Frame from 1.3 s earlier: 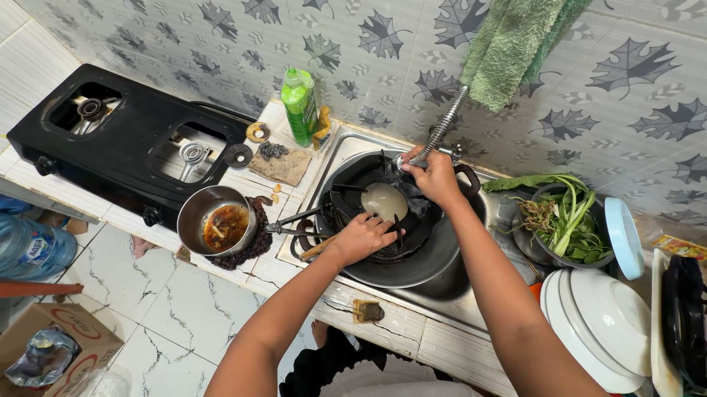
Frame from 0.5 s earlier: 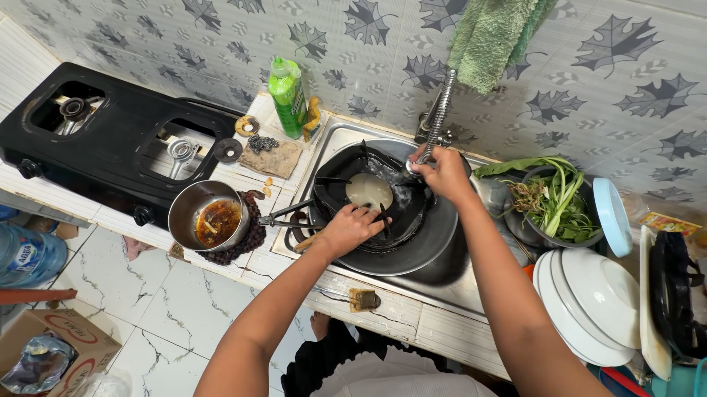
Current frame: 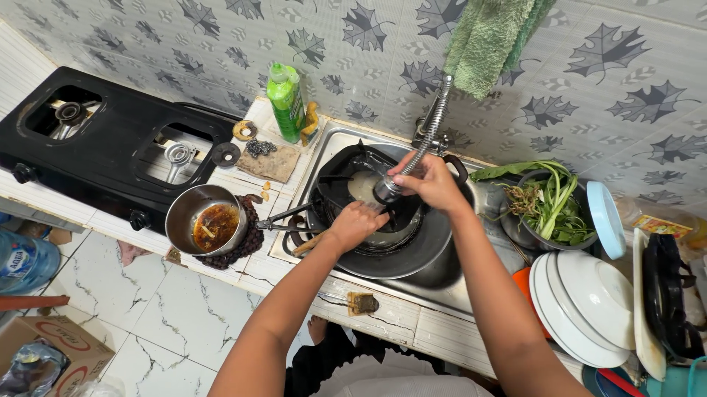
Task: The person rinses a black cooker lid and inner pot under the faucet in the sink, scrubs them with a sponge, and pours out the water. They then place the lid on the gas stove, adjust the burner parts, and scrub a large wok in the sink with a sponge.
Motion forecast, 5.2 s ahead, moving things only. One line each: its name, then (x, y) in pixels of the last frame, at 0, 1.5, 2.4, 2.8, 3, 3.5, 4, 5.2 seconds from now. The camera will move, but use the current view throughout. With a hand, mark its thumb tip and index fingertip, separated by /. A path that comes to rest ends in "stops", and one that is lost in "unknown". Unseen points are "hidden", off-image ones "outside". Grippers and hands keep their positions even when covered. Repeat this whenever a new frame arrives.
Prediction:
black square burner grate: (367, 193) (377, 200) (369, 185) (343, 153) (338, 142) (354, 155) (353, 164) (463, 251)
flexible metal faucet hose: (431, 130) (441, 119) (444, 128) (441, 133) (442, 131) (442, 131) (452, 119) (452, 128)
left hand: (372, 222)/(385, 216) (368, 221)/(379, 221) (328, 198)/(331, 190) (319, 178)/(311, 155) (320, 170)/(309, 151) (340, 177)/(328, 161) (334, 185)/(323, 168) (401, 254)/(405, 240)
right hand: (396, 180)/(399, 171) (410, 166)/(412, 160) (420, 186)/(429, 169) (403, 174)/(398, 182) (412, 183)/(401, 185) (427, 183)/(433, 178) (439, 165)/(447, 143) (506, 230)/(493, 230)

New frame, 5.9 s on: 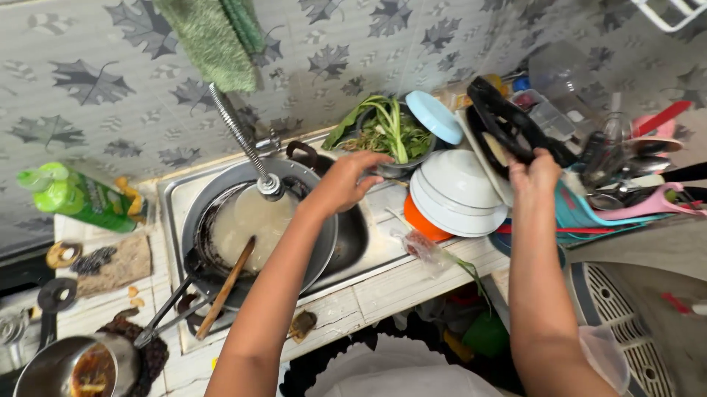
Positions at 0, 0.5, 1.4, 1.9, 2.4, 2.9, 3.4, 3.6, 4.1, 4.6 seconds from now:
black square burner grate: (508, 121) (491, 117) hidden hidden hidden hidden hidden hidden hidden hidden
large gray wok: (260, 229) (260, 229) (260, 229) (252, 235) (211, 238) (184, 236) (129, 227) (107, 219) (40, 248) (75, 284)
small black two-handled pan: (249, 226) (249, 226) (256, 233) (257, 231) (278, 228) (283, 229) (294, 223) (296, 224) (284, 232) (285, 238)
wooden-handled metal skimmer: (237, 268) (237, 268) (237, 268) (237, 268) (244, 247) (245, 247) (253, 239) (251, 241) (232, 253) (232, 253)
left hand: (381, 181)/(390, 159) (322, 228)/(325, 210) (120, 340)/(140, 328) (176, 298)/(191, 299) (158, 279)/(166, 279) (135, 257)/(139, 252) (123, 233)/(121, 225) (103, 233)/(94, 222) (29, 271)/(21, 262) (54, 311)/(48, 298)
right hand: (536, 145)/(532, 137) (499, 134)/(489, 128) (303, 218)/(316, 202) (303, 229)/(301, 221) (322, 229)/(324, 222) (329, 230)/(330, 226) (336, 230)/(338, 228) (336, 230)/(337, 226) (315, 250)/(317, 255) (277, 294)/(273, 296)

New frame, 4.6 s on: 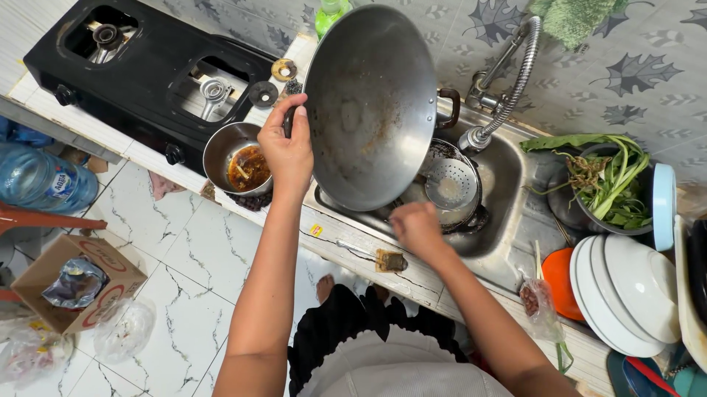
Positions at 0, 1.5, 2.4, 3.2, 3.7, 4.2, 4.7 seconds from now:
large gray wok: (370, 107) (436, 154) stops
small steel saucepan with brown sauce: (240, 159) (240, 159) (251, 114) (43, 14) outside outside (16, 3)
dark brown woven pot holder: (274, 186) (274, 186) (230, 151) outside outside outside outside
left hand: (303, 109)/(306, 97) (354, 192)/(359, 187) (259, 170)/(256, 173) (10, 92)/(20, 95) outside (47, 71)/(48, 71) (69, 68)/(68, 59)
right hand: (399, 224)/(395, 223) (314, 133)/(315, 133) (289, 110)/(290, 112) (90, 13)/(99, 14) outside outside (52, 6)/(57, 3)

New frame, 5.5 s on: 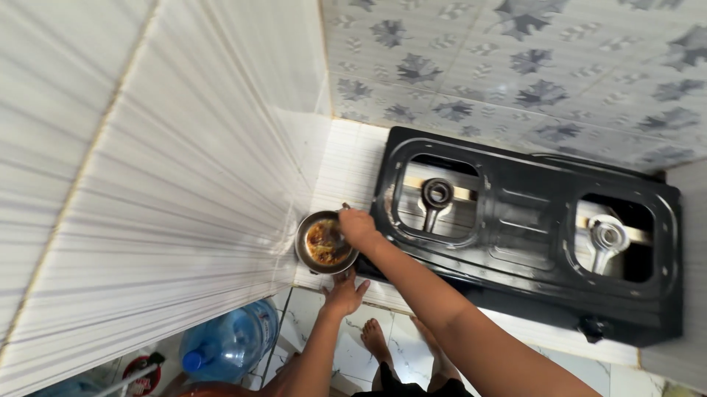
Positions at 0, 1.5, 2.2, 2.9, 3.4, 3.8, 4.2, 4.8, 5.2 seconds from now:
small steel saucepan with brown sauce: (327, 241) hidden (342, 254) stops
dark brown woven pot holder: (572, 284) (572, 284) (559, 288) (547, 273) stops
black round burner cap: outside outside outside outside outside outside (625, 257) (620, 245) (639, 251)
brass burner ring: outside outside outside outside outside (704, 214) (575, 214) (492, 213) (453, 207)
left hand: (368, 283)/(349, 266) outside/(704, 318) (550, 270)/(542, 254) (696, 287)/(699, 263) outside outside (591, 229)/(583, 197) (505, 226)/(493, 196) (463, 222)/(449, 192)
right hand: (349, 221)/(343, 214) outside outside outside outside outside (615, 272)/(623, 244) (590, 249)/(632, 225) (578, 231)/(593, 217)

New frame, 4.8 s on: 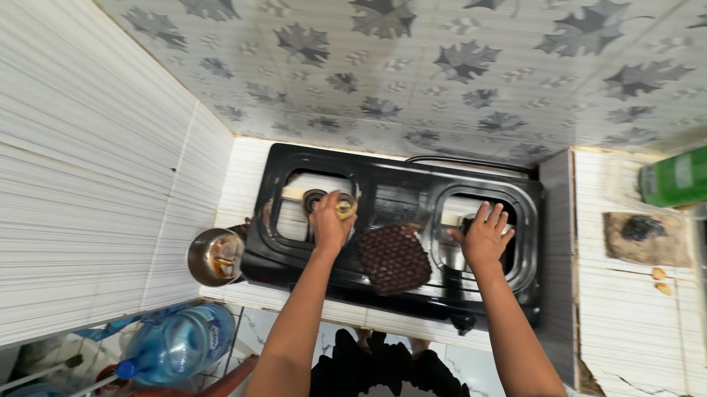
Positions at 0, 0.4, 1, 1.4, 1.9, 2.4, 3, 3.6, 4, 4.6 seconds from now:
black round burner cap: (470, 226) (475, 240) stops
brass burner ring: (345, 206) (311, 201) (307, 205) stops
left hand: (355, 218)/(340, 191) (322, 217)/(308, 189) (348, 212)/(330, 176) (498, 263)/(507, 234) (689, 319)/(693, 298) outside outside outside outside outside
right hand: (448, 231)/(487, 205) (420, 217)/(438, 202) (442, 237)/(456, 222) (538, 279)/(552, 267) outside outside outside outside outside outside

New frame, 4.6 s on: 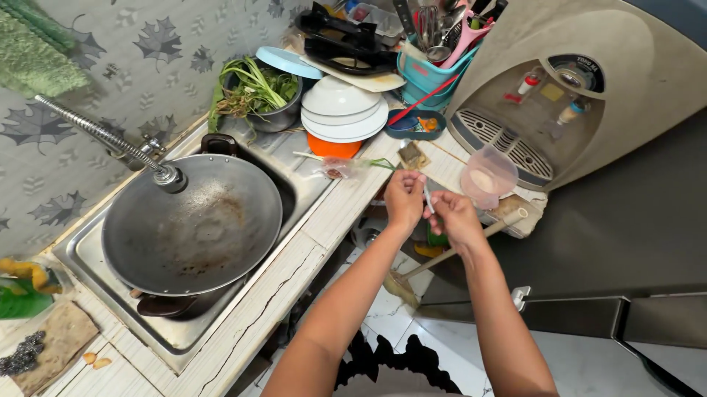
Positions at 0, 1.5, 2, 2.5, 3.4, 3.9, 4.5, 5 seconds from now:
metal spoon with used tea bag: (414, 160) (399, 140) stops
yellow sponge: (27, 272) (27, 272) (27, 272) (74, 278) (144, 155) (170, 176) (177, 182) (200, 196)
steel wool scrubber: (22, 354) (22, 354) (22, 354) (18, 374) (152, 169) (175, 187) (183, 192) (206, 208)
green dish soap bottle: (22, 301) (22, 301) (22, 301) (22, 301) (14, 273) (14, 252) (58, 267) (1, 302)
left hand: (423, 177)/(416, 175) (97, 311)/(91, 303) (117, 318)/(113, 312) (24, 381)/outside outside/(13, 284) (28, 248)/outside (26, 275)/(38, 268) (6, 326)/(37, 288)
right hand: (435, 198)/(428, 199) (225, 187)/(223, 191) (68, 274)/(42, 274) (75, 272)/(78, 255) (146, 180)/(152, 167) (168, 196)/(175, 183) (178, 200)/(184, 193) (197, 208)/(204, 202)

